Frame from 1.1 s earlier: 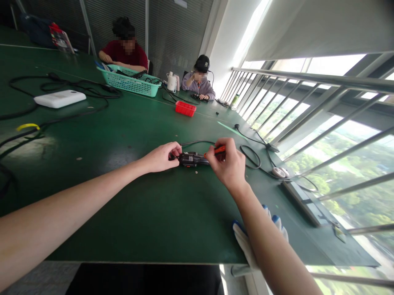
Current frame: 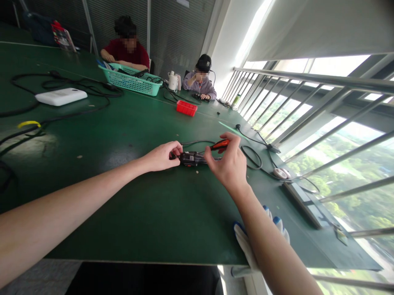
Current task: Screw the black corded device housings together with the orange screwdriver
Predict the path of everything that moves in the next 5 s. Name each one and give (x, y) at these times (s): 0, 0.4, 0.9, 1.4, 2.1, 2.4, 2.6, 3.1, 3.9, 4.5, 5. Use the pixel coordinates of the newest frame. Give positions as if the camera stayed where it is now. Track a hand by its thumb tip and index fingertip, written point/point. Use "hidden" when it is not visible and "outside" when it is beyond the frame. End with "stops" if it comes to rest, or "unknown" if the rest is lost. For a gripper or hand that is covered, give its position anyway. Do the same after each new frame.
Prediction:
orange-handled screwdriver: (218, 145) (206, 152) (205, 154) (225, 151) (219, 151) (218, 151) (225, 148) (220, 147) (205, 163) (242, 155) (242, 156)
black corded device: (197, 159) (193, 160) (191, 160) (197, 159) (197, 160) (197, 159) (197, 159) (196, 160) (197, 159) (240, 158) (239, 160)
left hand: (179, 162)/(181, 155) (179, 162)/(182, 155) (179, 162)/(182, 155) (179, 162)/(181, 155) (179, 162)/(181, 155) (179, 162)/(182, 155) (179, 162)/(182, 155) (179, 162)/(181, 155) (184, 161)/(188, 155) (185, 168)/(188, 163) (185, 168)/(188, 163)
right hand: (211, 149)/(220, 139) (197, 155)/(204, 147) (196, 157)/(202, 148) (218, 151)/(224, 146) (211, 151)/(216, 144) (209, 153)/(215, 145) (217, 147)/(224, 142) (213, 148)/(221, 141) (196, 167)/(194, 152) (235, 164)/(238, 156) (234, 164)/(239, 156)

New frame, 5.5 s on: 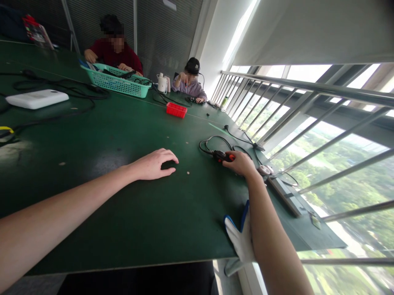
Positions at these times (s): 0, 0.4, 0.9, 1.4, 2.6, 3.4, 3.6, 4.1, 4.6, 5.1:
orange-handled screwdriver: (231, 157) (231, 156) (241, 139) (234, 143) (229, 156) (187, 165) (189, 168) (215, 159) (231, 156) (218, 153)
black corded device: (229, 160) (228, 161) (228, 161) (228, 161) (227, 161) (249, 176) stops
black housing cover: hidden hidden hidden hidden (223, 157) (180, 172) (181, 171) (206, 164) stops
left hand: (176, 170)/(179, 165) (176, 170)/(179, 165) (176, 170)/(178, 165) (176, 170)/(178, 166) (177, 170)/(178, 166) (175, 179)/(179, 160) (173, 180)/(178, 158) (178, 174)/(181, 169) (174, 174)/(175, 164) (177, 179)/(178, 155)
right hand: (224, 163)/(226, 155) (224, 164)/(226, 156) (235, 141)/(234, 135) (226, 140)/(232, 139) (221, 164)/(225, 155) (178, 165)/(177, 163) (178, 178)/(179, 165) (206, 161)/(211, 157) (226, 157)/(228, 159) (208, 153)/(212, 155)

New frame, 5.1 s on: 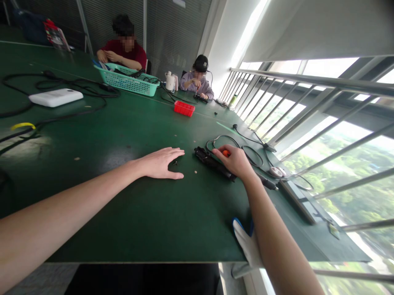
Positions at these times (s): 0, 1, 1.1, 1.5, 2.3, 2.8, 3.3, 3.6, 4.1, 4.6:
orange-handled screwdriver: (226, 152) (250, 157) (249, 157) (246, 156) (241, 156) (242, 157) (226, 155) (207, 160) (197, 162) (190, 169)
black corded device: (257, 178) (257, 178) (257, 178) (257, 178) (238, 162) (236, 161) (217, 155) (194, 155) (190, 155) (198, 157)
black housing cover: (214, 163) (243, 154) (241, 154) (238, 157) (234, 157) hidden hidden hidden hidden hidden
left hand: (184, 177)/(185, 153) (185, 168)/(186, 158) (185, 168)/(186, 158) (185, 168)/(186, 158) (185, 168)/(186, 158) (185, 168)/(186, 159) (187, 172)/(191, 163) (184, 152)/(185, 147) (184, 156)/(186, 149) (179, 161)/(187, 148)
right hand: (216, 152)/(220, 155) (237, 158)/(249, 161) (237, 157)/(247, 162) (239, 162)/(243, 157) (229, 164)/(239, 157) (239, 162)/(237, 157) (220, 158)/(218, 150) (202, 159)/(196, 151) (190, 161)/(188, 157) (186, 169)/(188, 169)

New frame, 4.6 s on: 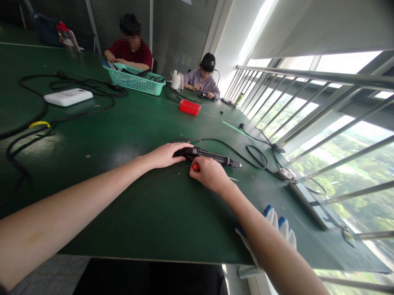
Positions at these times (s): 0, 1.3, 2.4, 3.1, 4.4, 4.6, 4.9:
orange-handled screwdriver: (197, 167) (207, 158) (211, 156) (184, 170) (220, 153) (216, 153) (215, 153)
black corded device: (207, 156) (199, 156) (200, 159) (206, 158) (202, 158) stops
left hand: (186, 159)/(194, 147) (189, 160)/(194, 148) (191, 164)/(197, 153) (186, 160)/(194, 152) (186, 157)/(187, 154) stops
right hand: (193, 168)/(194, 168) (202, 157)/(199, 156) (206, 156)/(202, 154) (177, 170)/(178, 168) (212, 155)/(222, 147) (207, 156)/(215, 149) (208, 155)/(214, 148)

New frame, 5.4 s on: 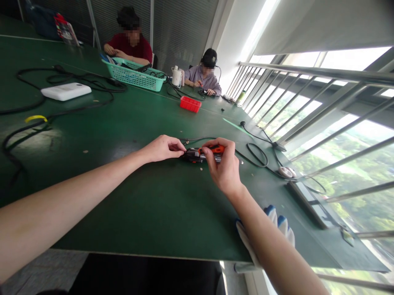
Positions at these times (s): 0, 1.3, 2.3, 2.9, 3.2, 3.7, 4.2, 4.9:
orange-handled screwdriver: (213, 150) (212, 152) (213, 150) (212, 151) (209, 148) (233, 146) (229, 145) (217, 149)
right hand: (205, 152)/(211, 145) (206, 152)/(208, 148) (205, 150)/(210, 147) (204, 151)/(209, 147) (204, 152)/(210, 143) (225, 144)/(233, 139) (221, 145)/(227, 138) (213, 148)/(215, 146)

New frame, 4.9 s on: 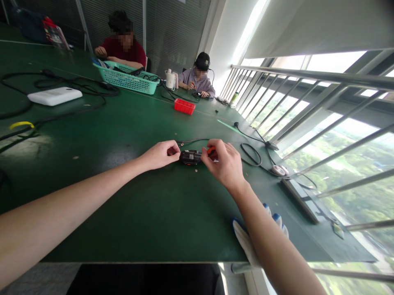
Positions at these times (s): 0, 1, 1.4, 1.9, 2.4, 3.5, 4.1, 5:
orange-handled screwdriver: (211, 152) (206, 151) (205, 152) (202, 152) (222, 146) (218, 152) (217, 149) (201, 151)
right hand: (206, 150)/(208, 149) (197, 153)/(206, 146) (195, 155)/(203, 145) (197, 155)/(203, 146) (215, 145)/(220, 140) (210, 152)/(212, 147) (207, 151)/(214, 141) (197, 156)/(201, 146)

